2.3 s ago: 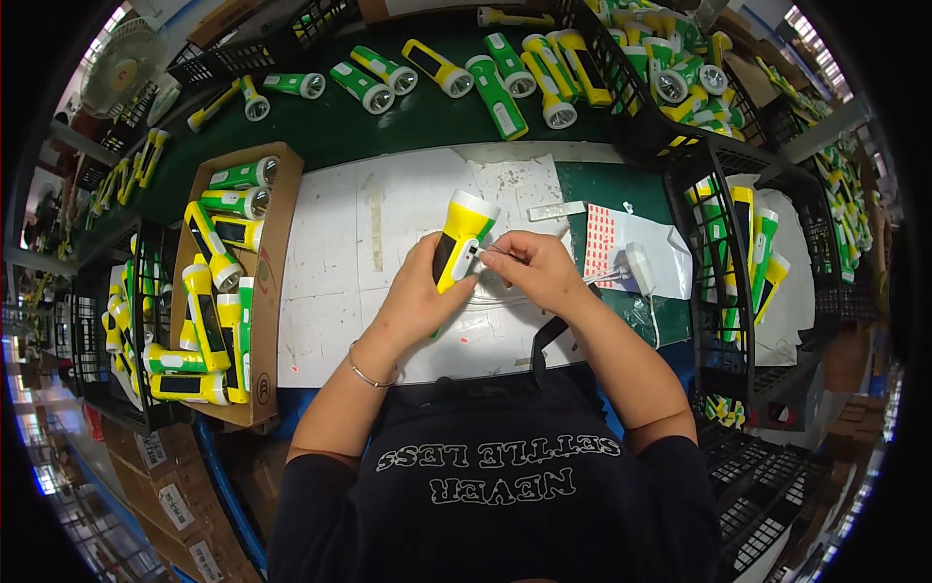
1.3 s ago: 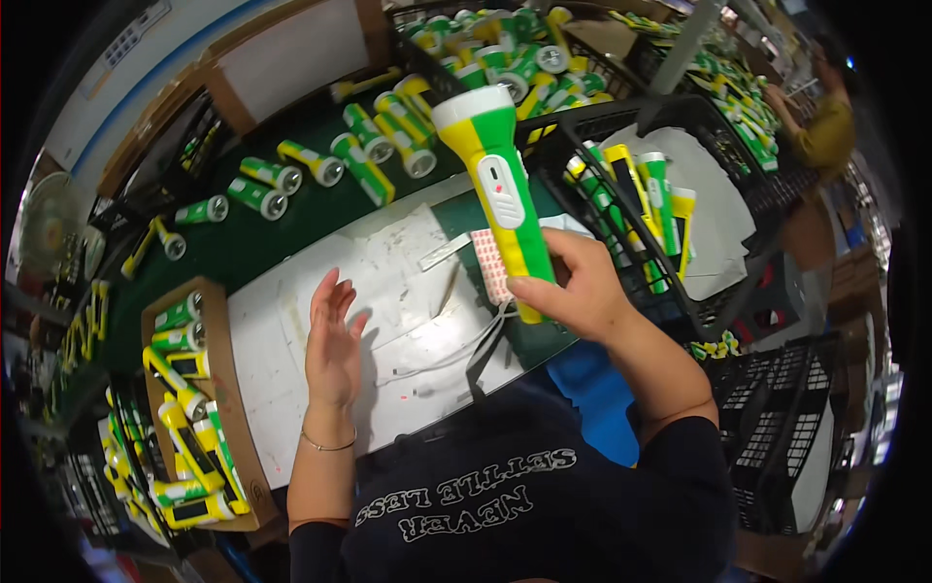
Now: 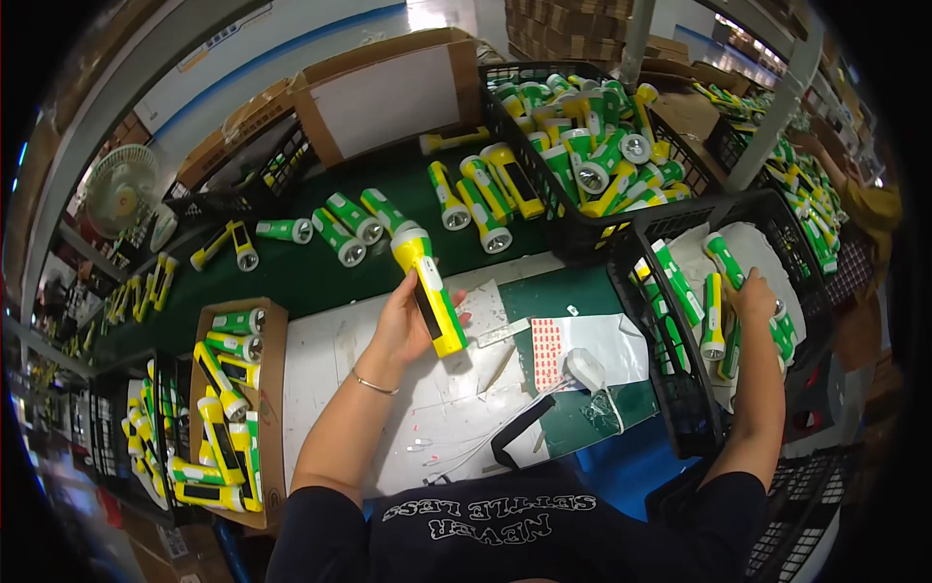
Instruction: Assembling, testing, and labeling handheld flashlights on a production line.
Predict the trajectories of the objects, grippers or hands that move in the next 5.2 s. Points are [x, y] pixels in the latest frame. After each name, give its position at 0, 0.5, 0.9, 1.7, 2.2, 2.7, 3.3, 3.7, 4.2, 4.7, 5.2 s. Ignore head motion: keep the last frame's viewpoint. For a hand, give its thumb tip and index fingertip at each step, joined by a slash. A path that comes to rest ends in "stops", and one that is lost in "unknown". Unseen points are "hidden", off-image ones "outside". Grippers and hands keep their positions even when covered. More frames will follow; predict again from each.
green and yellow flashlight: [428, 291] [415, 345] [407, 400] [426, 400] [407, 397] [419, 414] [426, 423] [378, 393] [401, 384] [421, 378] [386, 361]
left hand: [413, 272]/[433, 268] [389, 326]/[428, 324] [397, 372]/[421, 375] [418, 374]/[433, 374] [376, 364]/[407, 355] [433, 410]/[425, 379] [400, 464]/[393, 432] [389, 423]/[378, 397] [416, 414]/[391, 384] [425, 411]/[397, 379] [402, 387]/[375, 367]
right hand: [727, 286]/[751, 278] [559, 346]/[573, 317] [474, 479]/[491, 465] [465, 428]/[470, 425] [453, 506]/[462, 495] [459, 394]/[474, 376] [466, 440]/[446, 381] [432, 437]/[432, 422] [445, 404]/[445, 390] [444, 395]/[446, 383] [440, 414]/[445, 403]

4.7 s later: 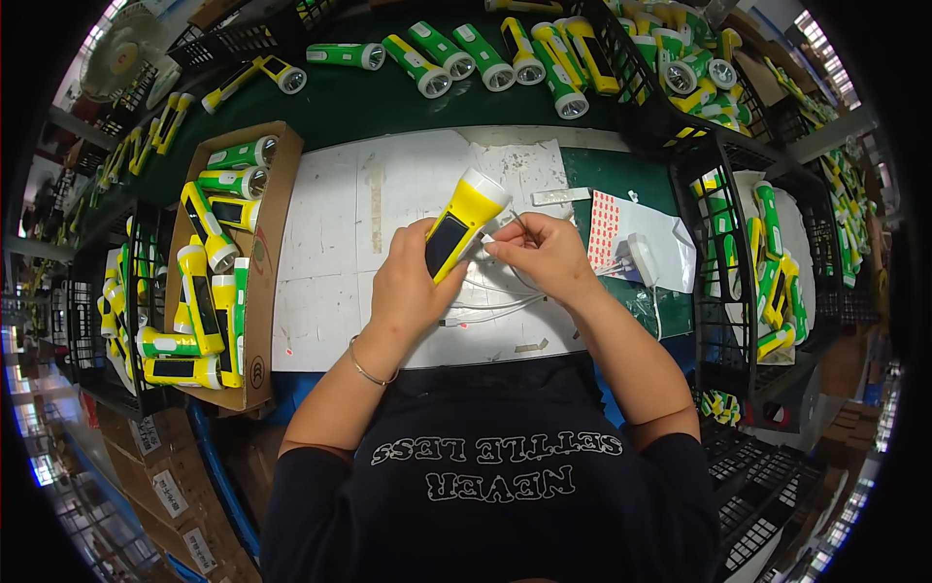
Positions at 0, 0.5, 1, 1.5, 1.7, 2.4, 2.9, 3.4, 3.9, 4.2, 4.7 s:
green and yellow flashlight: [460, 230] [421, 205] [772, 145] [758, 248] [767, 256] hidden hidden hidden hidden hidden hidden
green and yellow flashlight: [417, 67] [417, 67] [417, 67] [419, 66] [417, 80] [444, 219] [462, 239] [469, 253] [489, 316] [488, 316] [494, 293]
white multi-head charging cable: [530, 286] [533, 284] [559, 300] stops
left hand: [461, 269]/[436, 224] [439, 235]/[409, 207] [412, 156]/[424, 137] [458, 104]/[442, 71] [426, 109]/[411, 67] [425, 177]/[458, 188] [453, 200]/[472, 206] [460, 217]/[477, 218] [489, 225]/[502, 218] [493, 225]/[509, 223] [478, 250]/[501, 267]
right hand: [491, 251]/[493, 239] [484, 272]/[489, 262] [766, 197]/[743, 199] [742, 253]/[752, 263] [793, 254]/[804, 242] outside [555, 269]/[558, 257] [468, 315]/[468, 300] [469, 369]/[457, 372] [459, 366]/[458, 375] [463, 329]/[454, 333]

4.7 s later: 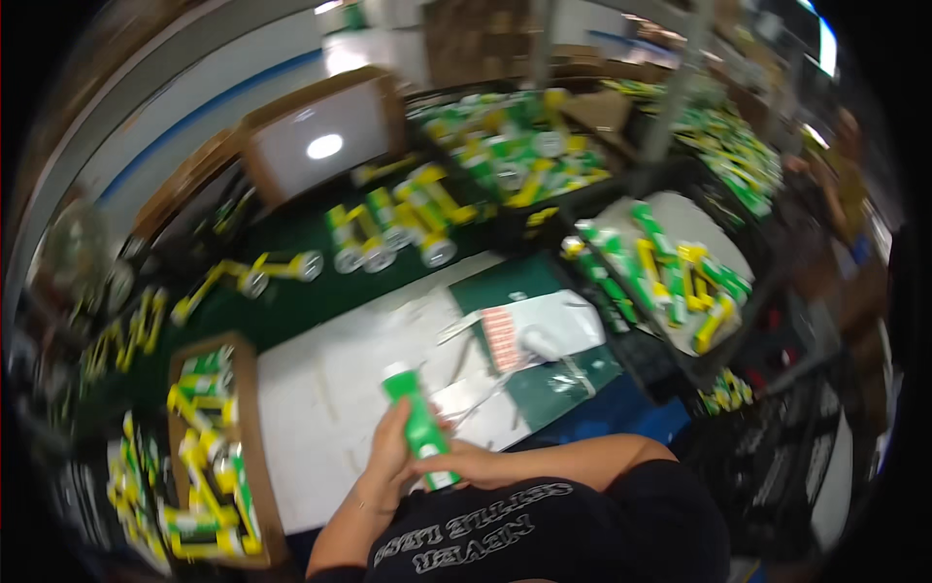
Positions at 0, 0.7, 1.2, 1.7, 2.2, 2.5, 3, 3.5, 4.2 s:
green and yellow flashlight: [419, 426] [384, 423] [387, 409] [358, 412] [376, 418] [391, 412] [366, 404] stops
white multi-head charging cable: [473, 404] [473, 404] [473, 404] [473, 404] [473, 404] [473, 404] [473, 404] [443, 413] [435, 409]
left hand: [401, 399]/[426, 404] [352, 389]/[387, 399] [382, 380]/[392, 379] [326, 379]/[354, 379] [389, 400]/[382, 388] [395, 441]/[381, 408] [390, 435]/[367, 404] [393, 423]/[363, 397] [398, 418]/[370, 393]
right hand: [414, 461]/[412, 467] [429, 424]/[426, 423] [429, 422]/[437, 416] [452, 513]/[460, 497] [417, 390]/[430, 380] [440, 411]/[412, 369] [411, 409]/[398, 379] [399, 424]/[400, 411] [402, 397]/[402, 390]

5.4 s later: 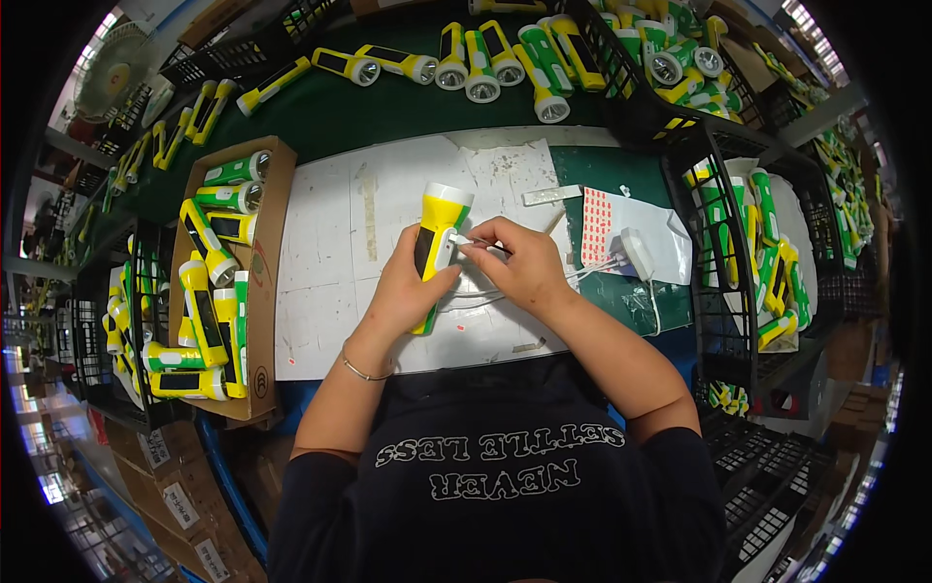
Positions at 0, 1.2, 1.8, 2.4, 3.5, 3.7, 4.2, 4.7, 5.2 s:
green and yellow flashlight: [435, 251] [448, 238] [452, 233] [699, 164] [769, 214] stops
green and yellow flashlight: [501, 52] [501, 52] [501, 52] [501, 52] [430, 151] [457, 216] [451, 258] [454, 260] [439, 265]
white multi-head charging cable: [517, 280] [525, 279] [523, 280] [542, 296] stops
left hand: [455, 274]/[432, 234] [464, 270]/[430, 221] [462, 263]/[431, 216] [432, 186]/[460, 168] [393, 89]/[428, 77] [398, 144]/[464, 153] [438, 213]/[464, 228] [448, 220]/[465, 227] [405, 208]/[442, 210]
right hand: [468, 253]/[474, 239] [486, 252]/[487, 244] [478, 253]/[478, 251] [671, 272]/[680, 242] [770, 251]/[773, 244] [528, 305]/[523, 271] [472, 320]/[481, 311] [495, 299]/[508, 297] [479, 395]/[500, 387]

